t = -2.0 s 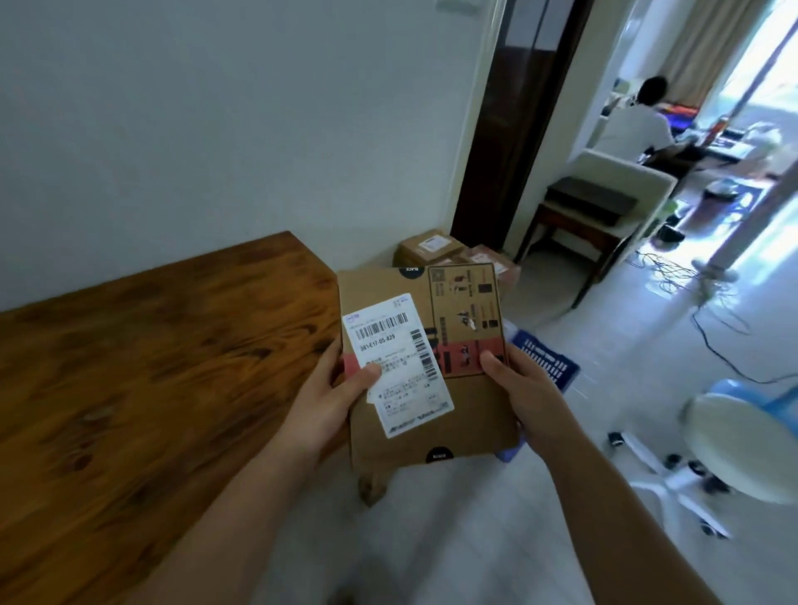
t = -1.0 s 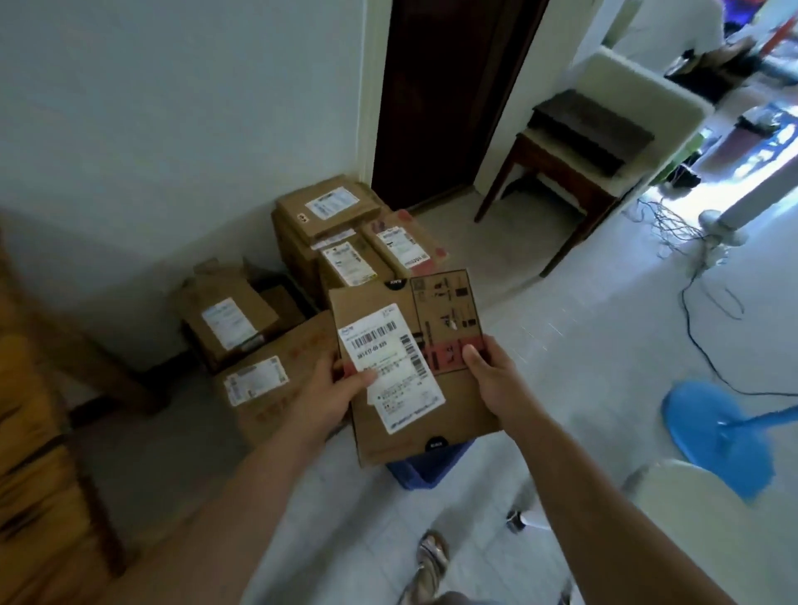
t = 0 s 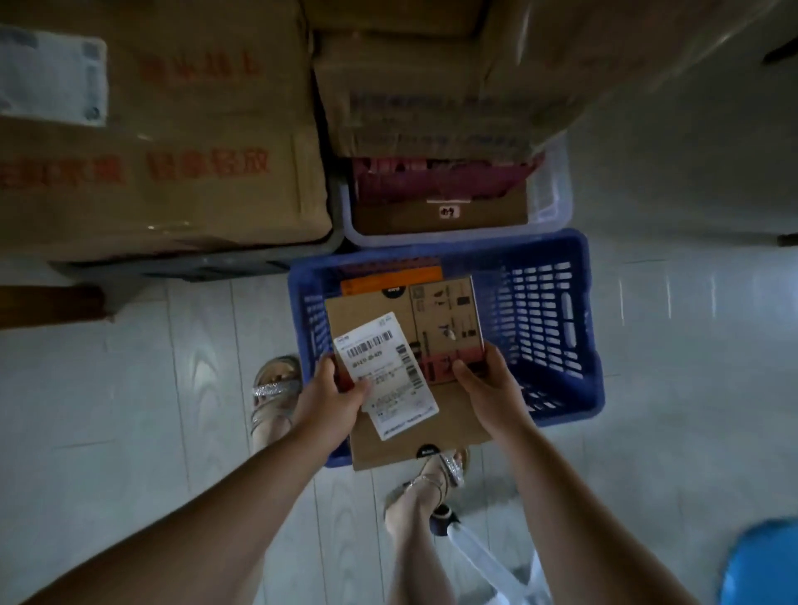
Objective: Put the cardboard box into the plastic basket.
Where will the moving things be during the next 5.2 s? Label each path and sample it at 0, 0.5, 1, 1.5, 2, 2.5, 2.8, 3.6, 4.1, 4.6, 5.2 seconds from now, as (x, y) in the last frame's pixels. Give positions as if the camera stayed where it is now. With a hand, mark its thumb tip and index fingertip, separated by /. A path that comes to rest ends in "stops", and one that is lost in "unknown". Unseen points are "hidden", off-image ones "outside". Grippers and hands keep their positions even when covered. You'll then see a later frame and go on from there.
flat cardboard box with red tape: (408, 372) (383, 344) (375, 351) (385, 363) stops
left hand: (368, 377)/(353, 365) (354, 347)/(337, 343) (359, 358)/(351, 346) (377, 384)/(350, 345) unknown
right hand: (455, 360)/(461, 343) (415, 346)/(423, 322) (413, 362)/(423, 341) (442, 384)/(453, 361) unknown

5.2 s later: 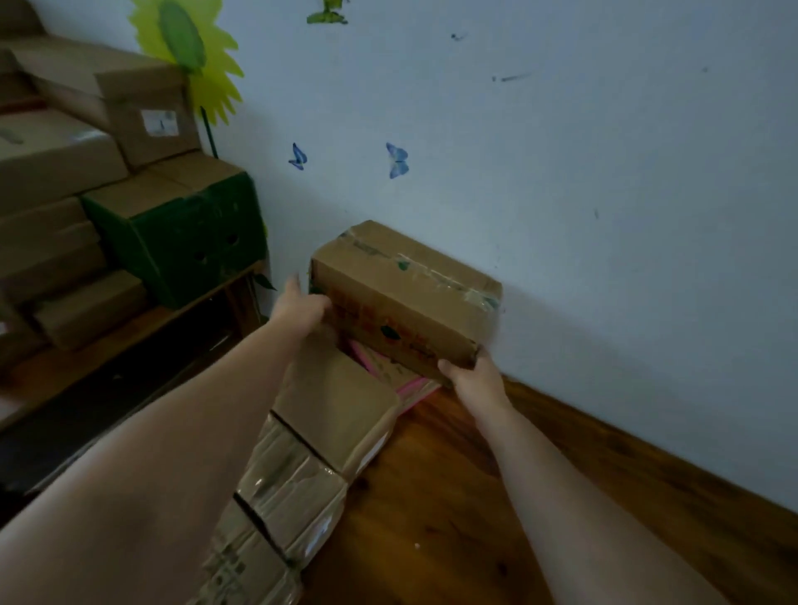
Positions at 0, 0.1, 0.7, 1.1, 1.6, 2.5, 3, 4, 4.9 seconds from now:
cardboard box with green leaf tape and red print: (405, 299) (406, 299) (417, 314) (435, 374) (486, 469) hidden hidden hidden outside
left hand: (329, 302)/(292, 270) (336, 303)/(311, 270) (319, 306)/(307, 266) (290, 365)/(285, 345) (322, 457)/(329, 418) unknown
right hand: (438, 357)/(463, 339) (437, 355)/(459, 336) (474, 366)/(490, 349) (525, 473)/(577, 423) (637, 586)/(695, 538) unknown

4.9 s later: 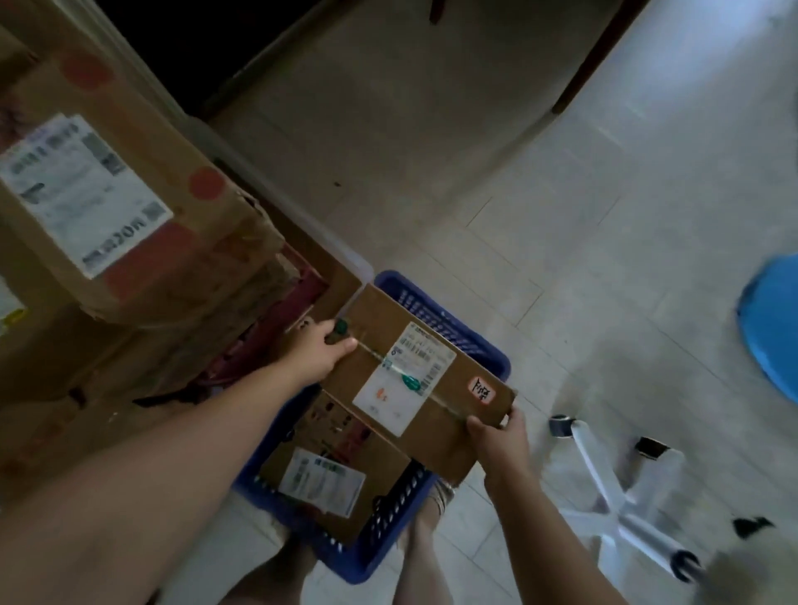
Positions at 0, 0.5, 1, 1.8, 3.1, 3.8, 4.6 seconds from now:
cardboard box with green leaf tape and red print: (415, 380) (412, 376) (409, 375) (410, 358) (406, 373) stops
left hand: (355, 337)/(342, 325) (365, 343)/(341, 320) (359, 343)/(337, 323) (373, 358)/(356, 338) (370, 357)/(340, 338) outside/(190, 421) unknown
right hand: (470, 421)/(490, 403) (446, 397)/(467, 395) (442, 390)/(472, 394) (449, 392)/(459, 380) (439, 376)/(451, 338) (495, 571)/(524, 444) unknown

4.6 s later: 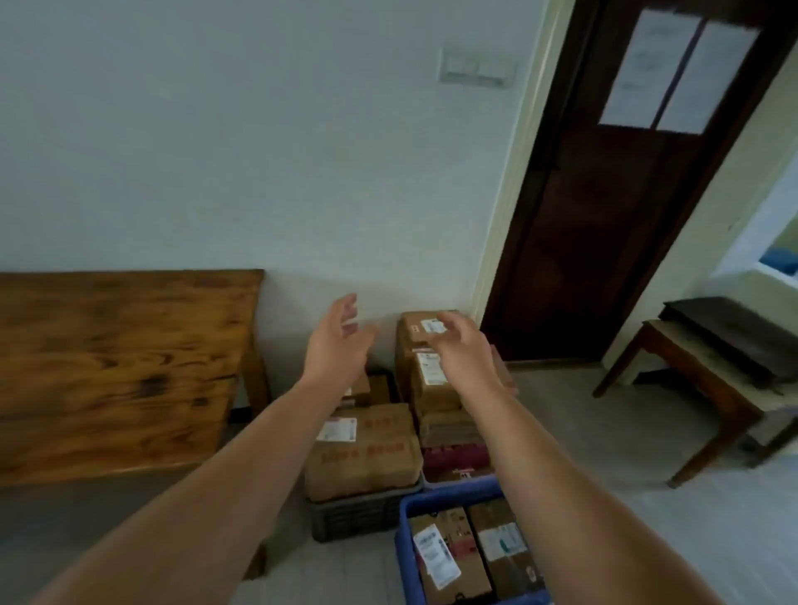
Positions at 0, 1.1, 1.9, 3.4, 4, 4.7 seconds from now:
left hand: (372, 317)/(352, 288) outside outside outside outside outside
right hand: (431, 330)/(435, 307) outside outside outside outside outside

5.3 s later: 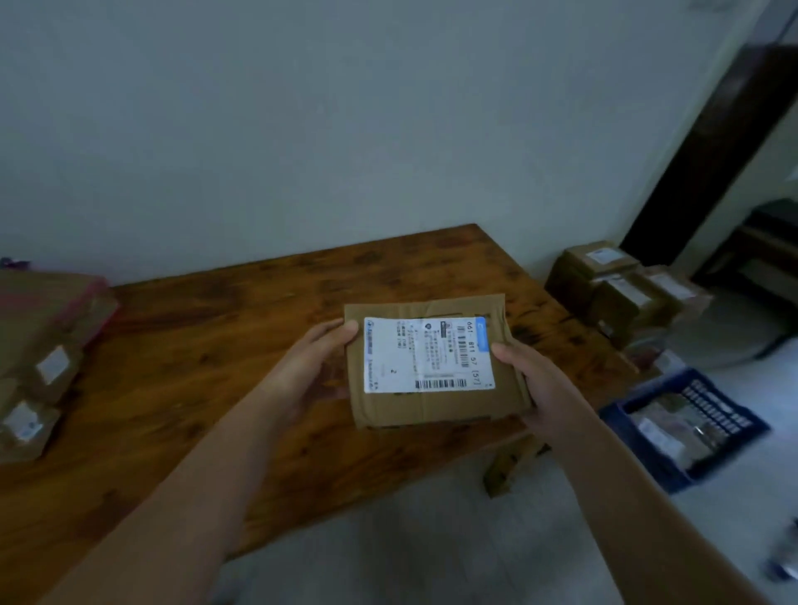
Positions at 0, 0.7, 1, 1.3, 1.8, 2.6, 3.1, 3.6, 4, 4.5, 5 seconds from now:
small cardboard box with black drawing and blue-marked label: (434, 361) (723, 360) (753, 325) (795, 299) outside (754, 353) (707, 398) (690, 403) stops
left hand: (361, 324)/(358, 321) (670, 353)/(660, 360) (736, 299)/(705, 301) (773, 286)/(761, 282) outside (739, 346)/(730, 342) (696, 398)/(682, 406) (679, 404)/(671, 405) (696, 382)/(669, 384) (761, 333)/(725, 335) outside
right hand: (489, 350)/(472, 340) (767, 370)/(765, 353) (797, 318)/(786, 309) outside outside (764, 352)/(756, 347) (717, 402)/(712, 406) (693, 407)/(689, 408) (718, 399)/(718, 400) (780, 345)/(769, 352) outside

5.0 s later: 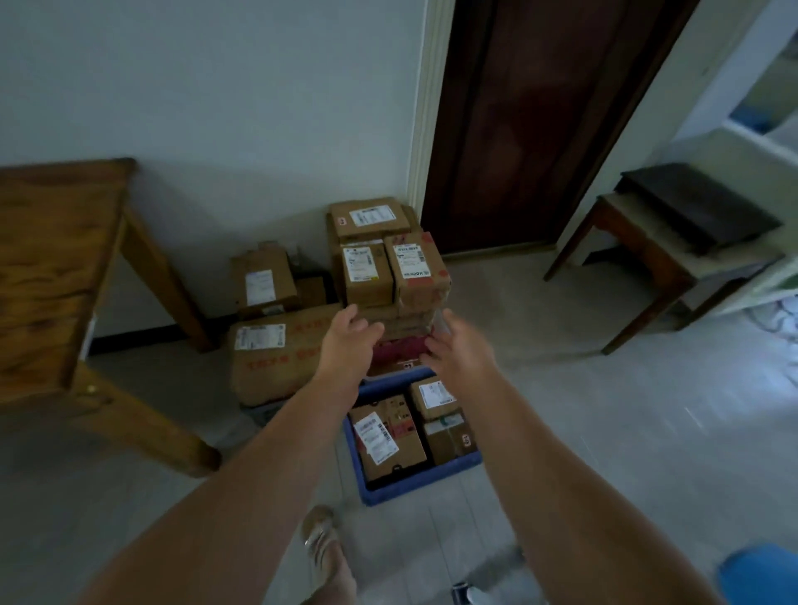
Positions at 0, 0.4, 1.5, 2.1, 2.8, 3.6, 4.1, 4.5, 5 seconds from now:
left hand: (378, 321)/(354, 303) (65, 302)/(10, 257) unknown
right hand: (438, 313)/(439, 317) (182, 261)/(216, 228) outside outside outside outside outside outside outside

